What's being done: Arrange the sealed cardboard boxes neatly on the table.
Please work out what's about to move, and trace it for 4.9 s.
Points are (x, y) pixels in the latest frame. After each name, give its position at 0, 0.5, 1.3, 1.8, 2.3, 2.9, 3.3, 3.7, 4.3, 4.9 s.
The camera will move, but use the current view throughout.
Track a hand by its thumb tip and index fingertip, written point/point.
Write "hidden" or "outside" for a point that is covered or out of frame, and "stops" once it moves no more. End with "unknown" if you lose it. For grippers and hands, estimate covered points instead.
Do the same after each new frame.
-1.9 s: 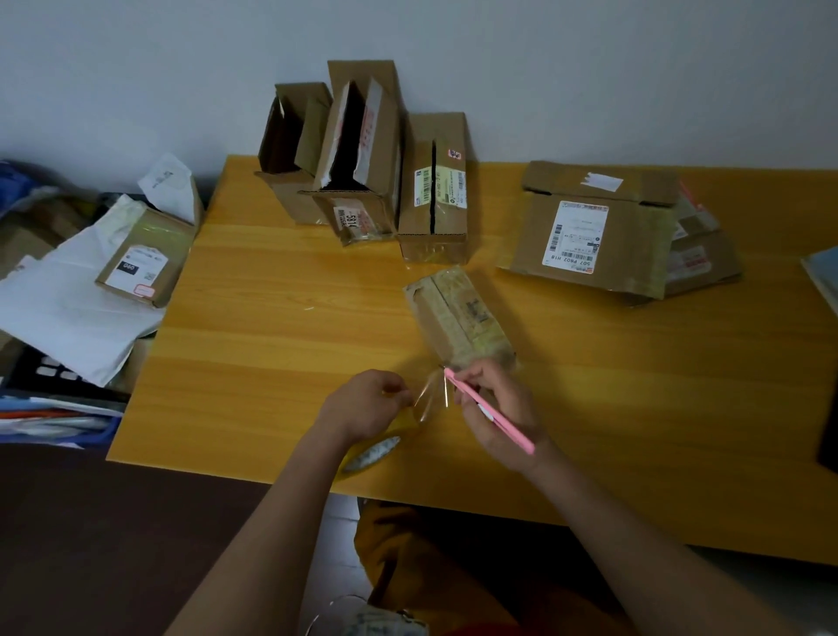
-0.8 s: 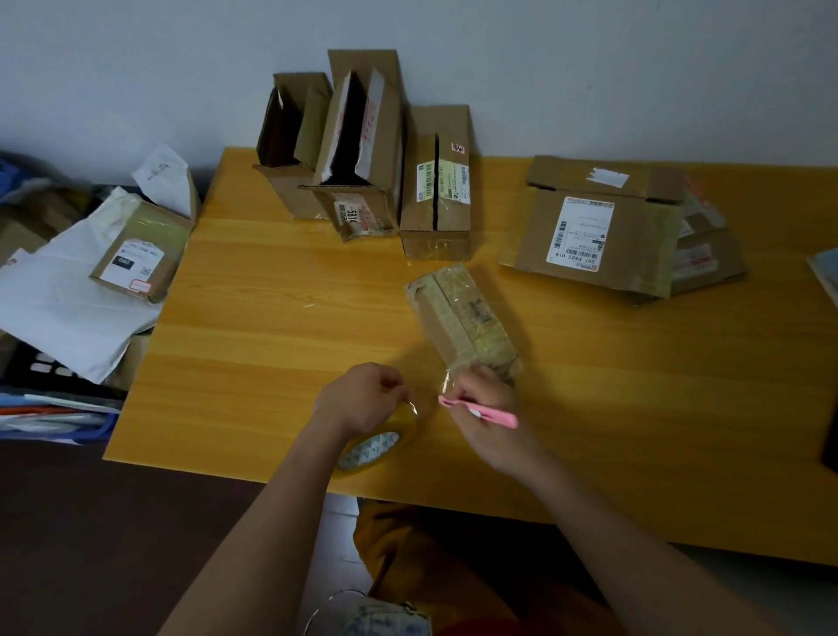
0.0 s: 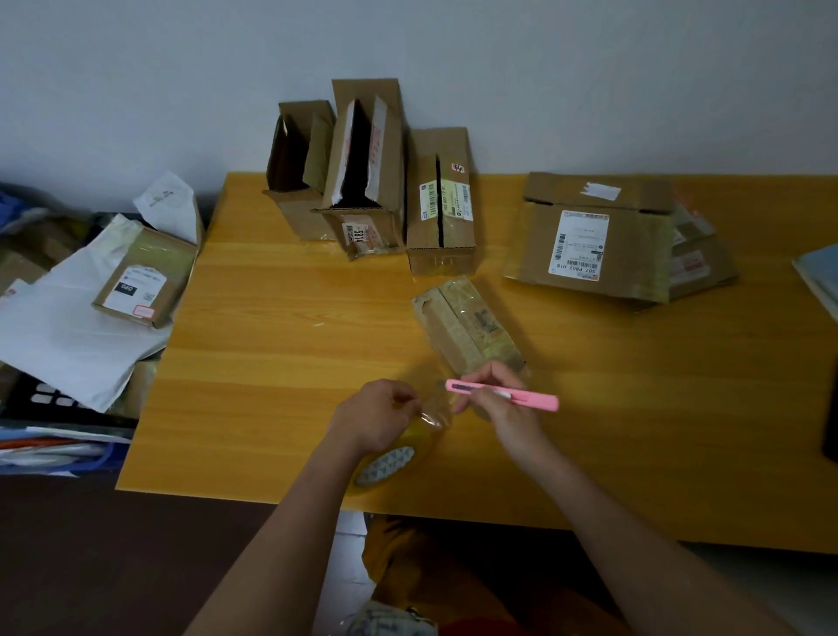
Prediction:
yellow tape roll: (386, 458) (365, 459) (270, 386) (196, 355) (214, 347) (215, 348) (229, 350) stops
pink utility knife: (501, 393) (485, 380) (333, 360) (330, 344) (336, 364) (356, 377) (371, 372) stops
left hand: (420, 397)/(421, 405) (380, 399)/(385, 412) (276, 426)/(265, 346) (208, 371)/(221, 322) (247, 357)/(258, 322) (272, 352)/(279, 319) (369, 361)/(374, 340) (450, 365)/(447, 355) (455, 366)/(430, 349) (459, 368)/(451, 374)
right hand: (468, 392)/(463, 394) (456, 371)/(452, 372) (306, 362)/(321, 352) (305, 346)/(321, 339) (329, 360)/(344, 343) (381, 385)/(368, 340) (501, 345)/(486, 316) (530, 358)/(515, 338) (489, 360)/(498, 371) (497, 356)/(505, 366)

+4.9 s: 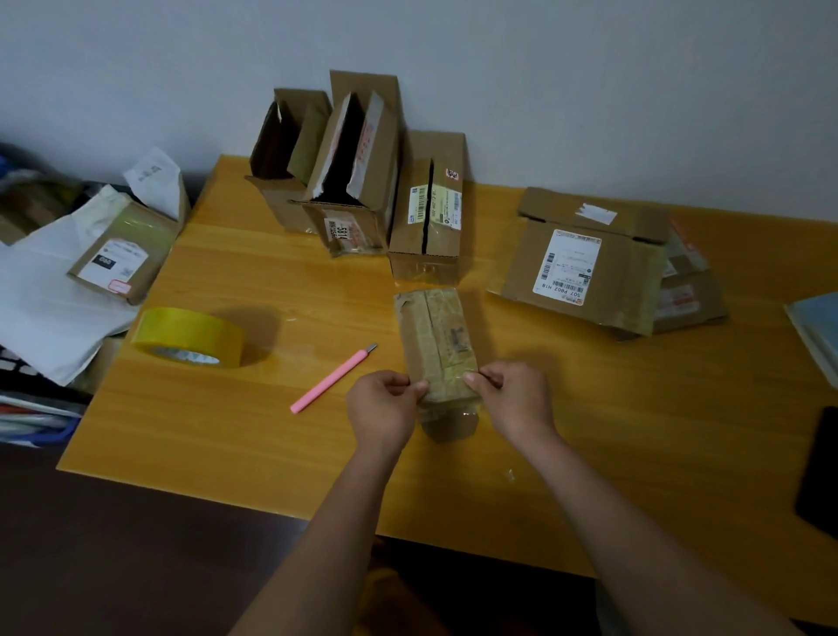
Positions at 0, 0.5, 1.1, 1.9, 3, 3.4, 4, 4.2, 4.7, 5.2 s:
left hand: (426, 382)/(416, 387) (419, 387)/(409, 354) (448, 405)/(429, 379) (436, 403)/(432, 381) (428, 407)/(428, 389) (437, 397)/(431, 381) (439, 404)/(432, 382) (451, 403)/(433, 379) (435, 403)/(431, 378) (428, 404)/(430, 385)
right hand: (465, 373)/(473, 384) (488, 381)/(481, 370) (456, 410)/(467, 366) (456, 393)/(465, 366) (474, 401)/(466, 368) (471, 390)/(468, 371) (470, 400)/(469, 372) stops

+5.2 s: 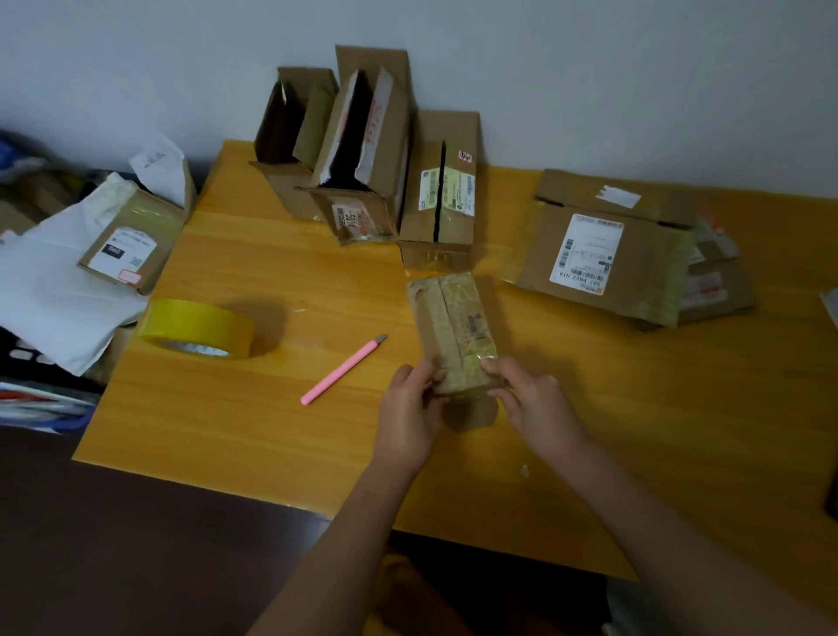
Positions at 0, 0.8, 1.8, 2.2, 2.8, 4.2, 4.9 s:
small taped cardboard box: (454, 337) (446, 360) (454, 352) (464, 371) (467, 337) (461, 345) (461, 323)
left hand: (440, 397)/(443, 378) (455, 418)/(436, 374) (458, 410)/(449, 377) (447, 371)/(398, 322) (458, 347)/(444, 290) (406, 319)/(366, 302) (428, 353)/(424, 342)
right hand: (487, 395)/(481, 364) (502, 408)/(480, 381) (518, 358)/(500, 355) (485, 363)/(489, 317) (498, 340)/(501, 311) (506, 322)/(509, 336) (484, 354)/(493, 336)

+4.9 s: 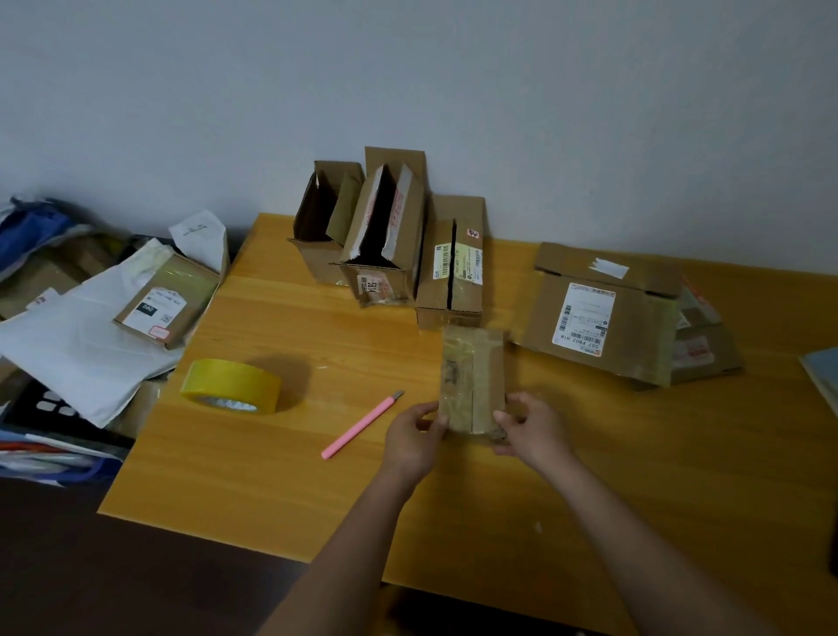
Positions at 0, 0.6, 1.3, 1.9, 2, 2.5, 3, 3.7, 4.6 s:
yellow tape roll: (230, 386) (221, 382) (229, 403) (237, 410) (242, 413) (249, 403) (262, 405) (353, 428) (372, 433)
left hand: (445, 411)/(439, 400) (248, 367)/(250, 351) (245, 399)/(234, 383) (248, 401)/(222, 401) (253, 404)/(223, 403) (268, 404)/(273, 385) (281, 426)/(273, 390) (434, 441)/(415, 405) (440, 423)/(432, 409)
right hand: (496, 412)/(503, 395) (346, 390)/(338, 387) (299, 401)/(292, 385) (312, 403)/(308, 405) (313, 395)/(309, 398) (322, 399)/(331, 364) (341, 380)/(356, 376) (497, 410)/(506, 417) (511, 427)/(517, 433)

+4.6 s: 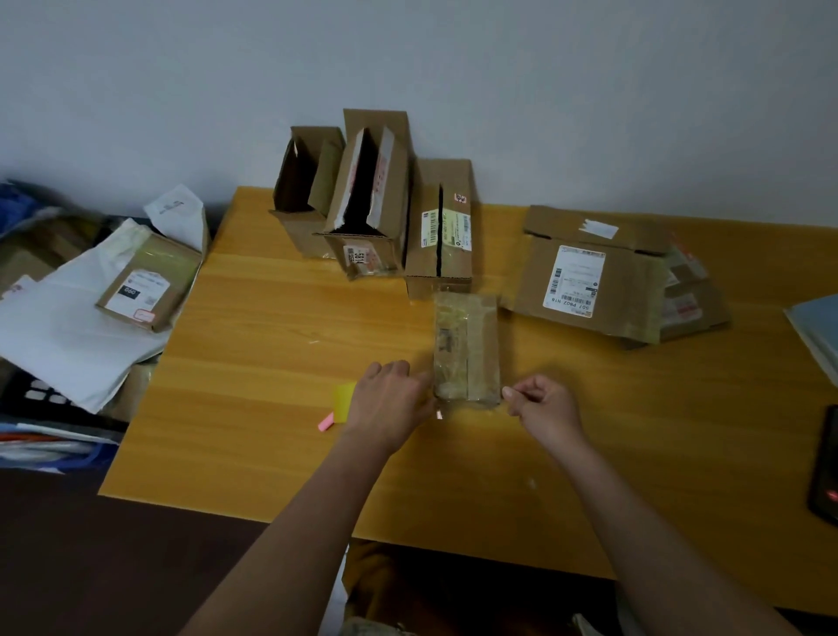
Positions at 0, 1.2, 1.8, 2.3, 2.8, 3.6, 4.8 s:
small taped cardboard box: (466, 349) (453, 348) (451, 347) (451, 347) (449, 346) (433, 336) (430, 339)
yellow tape roll: (367, 403) (375, 403) (401, 406) (397, 414) (391, 421) (386, 415) (348, 447)
left hand: (433, 389)/(426, 377) (446, 390)/(436, 383) (434, 411)/(404, 387) (428, 415)/(398, 389) (412, 408)/(388, 396) (409, 398)/(384, 386) (369, 405)/(367, 410)
right hand: (504, 390)/(510, 396) (490, 380)/(492, 359) (487, 383)/(484, 366) (488, 383)/(487, 376) (501, 440)/(480, 375) (439, 441)/(441, 361) (407, 389)/(425, 372)

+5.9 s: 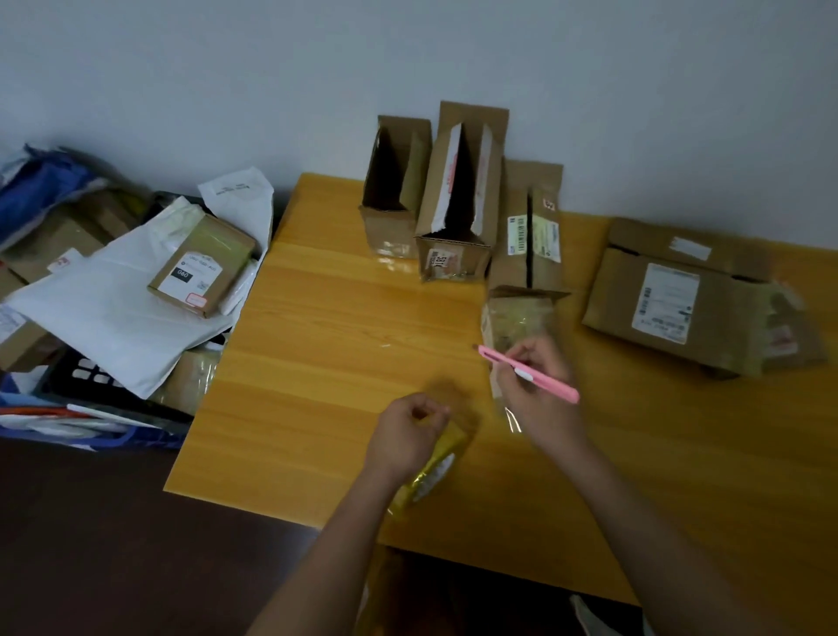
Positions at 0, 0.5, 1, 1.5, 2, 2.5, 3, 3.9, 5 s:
small taped cardboard box: (517, 334) (517, 334) (517, 334) (517, 334) (517, 334) (517, 334) (517, 334) (517, 334) (524, 355)
yellow tape roll: (426, 472) (397, 475) (394, 471) (343, 494) (297, 482) (301, 445) (301, 365) stops
pink utility knife: (526, 374) (536, 438) (542, 452) (447, 436) (365, 440) stops
left hand: (448, 407)/(442, 420) (441, 414)/(434, 425) (424, 408)/(423, 415) (361, 432)/(361, 437) (314, 428)/(312, 429) (301, 471)/(285, 405) (303, 376)/(302, 335) (391, 364)/(388, 336) (499, 404)/(500, 410)
right hand: (498, 363)/(505, 363) (511, 428)/(507, 426) (516, 450)/(528, 461) (452, 431)/(428, 407) (333, 419)/(341, 431) (346, 400)/(356, 407) (362, 344)/(372, 352) (474, 314)/(469, 310) (560, 391)/(560, 384)

